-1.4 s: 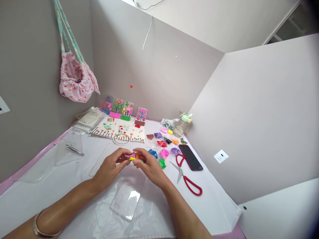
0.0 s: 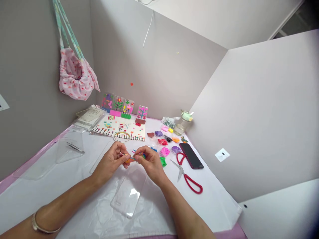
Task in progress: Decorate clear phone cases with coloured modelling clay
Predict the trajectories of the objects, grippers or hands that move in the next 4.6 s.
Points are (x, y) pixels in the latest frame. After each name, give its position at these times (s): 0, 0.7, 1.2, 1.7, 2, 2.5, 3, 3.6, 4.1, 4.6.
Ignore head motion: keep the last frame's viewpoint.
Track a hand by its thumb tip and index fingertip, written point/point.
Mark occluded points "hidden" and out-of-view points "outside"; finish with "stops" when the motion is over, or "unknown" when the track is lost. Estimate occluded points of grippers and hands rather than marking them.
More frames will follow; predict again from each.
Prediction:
multicoloured clay roll: (131, 159) (130, 155) (138, 156) (155, 143) (163, 157) (135, 187) (135, 204) (150, 197) hidden hidden
clear phone case: (129, 193) (129, 193) (129, 193) (130, 203) (125, 193) (121, 183) (114, 183) stops
left hand: (131, 153)/(126, 152) (132, 155)/(132, 159) (134, 171)/(137, 162) (141, 190)/(149, 173) (136, 181)/(139, 167) (136, 160)/(139, 152) (136, 162)/(138, 161) (133, 160)/(136, 160) (133, 162)/(136, 161) (133, 162)/(135, 162)
right hand: (135, 156)/(136, 155) (140, 149)/(135, 152) (128, 158)/(132, 159) (151, 143)/(149, 143) (157, 158)/(156, 161) (124, 194)/(131, 168) (129, 220)/(132, 184) (153, 201)/(149, 191) (145, 211)/(136, 186) outside/(134, 203)

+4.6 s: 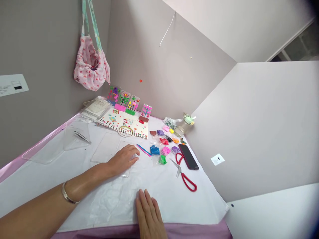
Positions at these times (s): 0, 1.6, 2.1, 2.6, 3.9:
clear phone case: (125, 173) (122, 162) stops
left hand: (138, 157)/(139, 157) (128, 233)/(140, 223) unknown
right hand: (124, 233)/(138, 194) (130, 172)/(133, 155) (125, 221)/(127, 187) (122, 225)/(124, 189) (166, 188)/(163, 173)

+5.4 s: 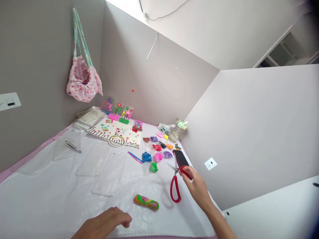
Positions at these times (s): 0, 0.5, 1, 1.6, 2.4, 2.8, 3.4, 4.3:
red-handled scissors: (177, 178) (151, 171) (161, 170) (172, 170) (177, 179) stops
bag of green clay: (154, 167) (154, 167) (155, 164) (156, 151) stops
right hand: (182, 172)/(179, 170) (150, 178)/(146, 169) unknown

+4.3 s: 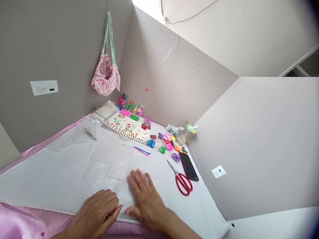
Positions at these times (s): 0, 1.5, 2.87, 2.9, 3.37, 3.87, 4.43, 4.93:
multicoloured clay roll: hidden hidden (159, 178) (159, 178) (150, 171) hidden hidden (156, 177)
right hand: (132, 197)/(134, 170) (129, 178)/(130, 158) (156, 162)/(158, 149) (155, 164)/(157, 150) (151, 165)/(152, 150) (135, 155)/(136, 142) (140, 146)/(143, 136) (151, 150)/(153, 136)

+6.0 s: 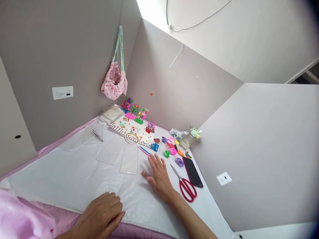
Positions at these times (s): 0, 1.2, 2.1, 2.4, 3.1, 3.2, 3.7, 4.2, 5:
multicoloured clay roll: (161, 182) (161, 182) (146, 162) (147, 162) (150, 169) (160, 163) (164, 174) (152, 180) (159, 185)
short multicoloured clay piece: hidden hidden hidden hidden hidden (122, 183) (97, 165) stops
left hand: (122, 209)/(116, 222) (121, 210)/(115, 222) (136, 176)/(135, 176) (136, 172)/(136, 178) (134, 190)/(131, 202) (124, 185)/(121, 196) (129, 185)/(131, 174) (140, 203)/(136, 200) (129, 198)/(126, 203)
right hand: (145, 179)/(147, 159) (160, 148)/(156, 146) (148, 158)/(145, 158) (143, 165)/(141, 161) (149, 164)/(147, 165) (158, 161)/(156, 162) (157, 177)/(155, 174) (145, 188)/(143, 181) (159, 191)/(157, 189)

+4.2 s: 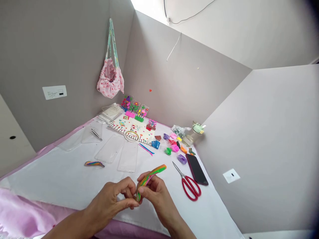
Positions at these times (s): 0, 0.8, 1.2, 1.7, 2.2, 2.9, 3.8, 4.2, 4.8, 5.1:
multicoloured clay roll: (149, 177) (159, 182) (154, 182) (157, 173) (159, 166) hidden (147, 184) (149, 153) (160, 155) (151, 153)
clear phone case: (128, 157) (128, 157) (128, 157) (128, 157) (128, 157) (128, 157) (137, 169) (139, 169) (138, 147) (140, 148)
pink clay strip: (146, 150) (146, 150) (146, 150) (146, 150) (146, 150) (146, 150) (146, 150) (148, 167) (153, 157) (151, 160)
left hand: (136, 201)/(132, 199) (127, 196)/(124, 201) (127, 196)/(125, 201) (126, 195)/(125, 201) (126, 197)/(125, 201) (130, 183)/(132, 185) (130, 163)/(134, 156) (134, 152)/(133, 150) (141, 130)/(140, 134) (140, 138)/(142, 143)
right hand: (139, 186)/(140, 179) (159, 189)/(157, 186) (165, 178)/(162, 172) (150, 173)/(151, 157) (154, 173)/(155, 158) (148, 156)/(151, 146) (157, 194)/(149, 188) (152, 154)/(151, 152) (160, 145)/(160, 146) (154, 144)/(154, 146)

